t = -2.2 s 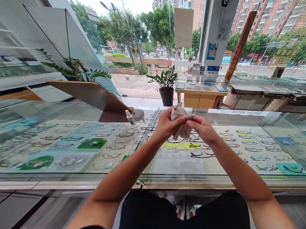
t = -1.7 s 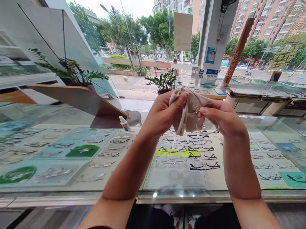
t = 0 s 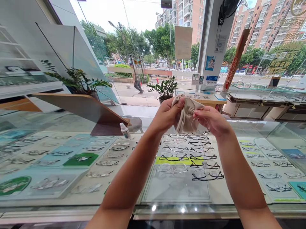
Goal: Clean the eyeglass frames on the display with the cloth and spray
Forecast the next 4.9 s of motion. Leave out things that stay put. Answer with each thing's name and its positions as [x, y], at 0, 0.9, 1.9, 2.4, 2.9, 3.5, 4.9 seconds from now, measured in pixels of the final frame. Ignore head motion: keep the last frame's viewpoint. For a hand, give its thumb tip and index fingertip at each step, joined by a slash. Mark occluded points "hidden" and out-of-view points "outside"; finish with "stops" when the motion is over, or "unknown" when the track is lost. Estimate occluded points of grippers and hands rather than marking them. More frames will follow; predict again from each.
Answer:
beige cleaning cloth: [186, 114] [186, 113] [184, 110] [184, 111] [184, 110] [183, 106] [171, 114]
clear-framed eyeglasses: [197, 116] [197, 117] [193, 114] [195, 115] [192, 114] [205, 99] [210, 104]
left hand: [188, 98]/[186, 109] [191, 107]/[192, 103] [194, 105]/[191, 96] [192, 106]/[191, 100] [179, 86]/[189, 93] [170, 82]/[185, 84] [185, 99]/[184, 103]
right hand: [191, 112]/[193, 115] [193, 108]/[195, 113] [189, 109]/[191, 113] [190, 109]/[193, 113] [187, 108]/[189, 112] [207, 94]/[206, 100] [209, 100]/[212, 107]

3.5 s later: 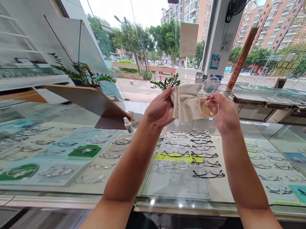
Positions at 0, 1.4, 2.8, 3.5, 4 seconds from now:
beige cleaning cloth: [186, 103] [175, 110] [169, 111] [174, 109] [164, 100]
clear-framed eyeglasses: [210, 97] [215, 102] [213, 118] [211, 114] [201, 93]
left hand: [175, 79]/[190, 81] [190, 96]/[188, 100] [189, 106]/[182, 105] [202, 125]/[194, 97] [191, 102]/[178, 83]
right hand: [212, 92]/[211, 98] [215, 98]/[217, 105] [211, 115]/[215, 122] [230, 94]/[215, 108] [207, 108]/[216, 82]

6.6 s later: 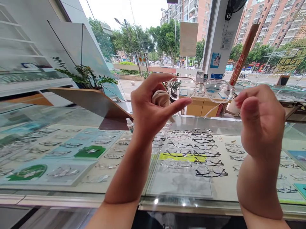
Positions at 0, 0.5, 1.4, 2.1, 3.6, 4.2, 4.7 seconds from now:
beige cleaning cloth: [161, 99] [162, 99] [161, 102] [167, 103] [174, 103] [172, 103] [171, 101]
left hand: [191, 99]/[176, 81] [195, 99]/[178, 83] [195, 104]/[177, 81] [193, 106]/[182, 86] [199, 102]/[184, 76] [196, 101]/[181, 74] [193, 100]/[179, 73]
right hand: [233, 104]/[229, 98] [211, 109]/[220, 87] [210, 109]/[218, 86] [211, 108]/[225, 84] [213, 102]/[225, 78] [212, 101]/[227, 77] [226, 95]/[229, 80]

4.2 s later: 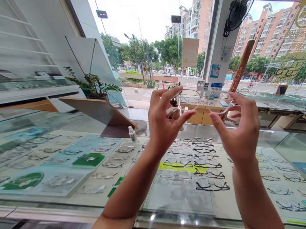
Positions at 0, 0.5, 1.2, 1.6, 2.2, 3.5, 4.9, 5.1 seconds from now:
beige cleaning cloth: [174, 114] [172, 113] [175, 114] [176, 115] [171, 115] [177, 138] [144, 137] [145, 136]
clear-framed eyeglasses: [204, 100] [202, 99] [206, 104] [205, 103] [207, 102] [221, 103] [185, 134] [185, 134]
left hand: [196, 113]/[183, 88] [194, 111]/[181, 87] [197, 114]/[184, 89] [196, 112]/[185, 85] [195, 113]/[185, 88] [196, 107]/[195, 118] [150, 134]/[151, 136] [150, 136]/[152, 135]
right hand: [211, 113]/[225, 91] [224, 108]/[227, 94] [234, 102]/[225, 99] [234, 103]/[225, 99] [238, 101]/[224, 94] [215, 113]/[216, 113] [189, 133]/[189, 137] [189, 133]/[188, 136]

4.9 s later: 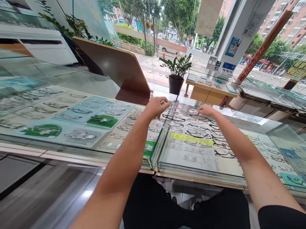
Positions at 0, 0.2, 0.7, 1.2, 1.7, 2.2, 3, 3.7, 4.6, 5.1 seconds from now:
beige cleaning cloth: [162, 107] [163, 107] [162, 108] [161, 117] [159, 125] [170, 118] [195, 128] [197, 129] [195, 128] [197, 129]
clear-framed eyeglasses: [195, 113] [195, 112] [193, 111] [196, 114] [209, 118] [205, 117] [206, 121] [209, 121] stops
left hand: [168, 105]/[167, 107] [168, 107]/[168, 107] [168, 108]/[168, 108] [169, 120]/[168, 120] [163, 131]/[164, 130] [184, 119]/[175, 118] [208, 121]/[199, 122] [211, 123]/[203, 125] [206, 122]/[202, 123] [208, 125]/[203, 126]
right hand: [200, 112]/[198, 115] [199, 111]/[198, 114] [200, 111]/[197, 113] [207, 113]/[204, 114] [224, 118]/[221, 119] [222, 119]/[220, 120] [209, 126]/[207, 127] [210, 125]/[210, 128] [223, 116]/[222, 118] [210, 123]/[217, 114]

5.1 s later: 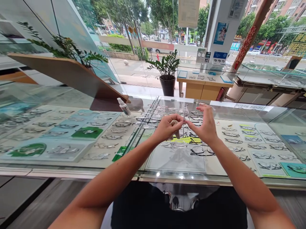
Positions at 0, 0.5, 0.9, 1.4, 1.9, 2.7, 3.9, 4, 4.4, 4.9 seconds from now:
beige cleaning cloth: [175, 128] [170, 124] [172, 125] [174, 127] [123, 101] [125, 105] [167, 129] [167, 130] [168, 131] [166, 127]
clear-framed eyeglasses: [186, 116] [184, 111] [182, 114] [184, 117] [195, 107] [198, 104] [183, 117] [183, 118] [185, 115] [192, 111]
small white spray bottle: [124, 107] [124, 107] [124, 107] [124, 107] [120, 98] [120, 98] [171, 122] [173, 123] [174, 123] [171, 118]
left hand: [185, 122]/[181, 124] [178, 115]/[175, 116] [178, 118]/[178, 119] [183, 120]/[182, 123] [125, 94]/[123, 91] [128, 99]/[125, 100] [172, 111]/[175, 125] [176, 114]/[176, 126] [178, 116]/[177, 127] [177, 114]/[175, 120]
right hand: [189, 119]/[195, 109] [198, 123]/[193, 111] [185, 127]/[183, 116] [180, 128]/[180, 121] [190, 118]/[189, 112] [192, 115]/[191, 109] [184, 123]/[180, 128] [183, 124]/[179, 128] [187, 119]/[183, 123] [193, 115]/[188, 118]

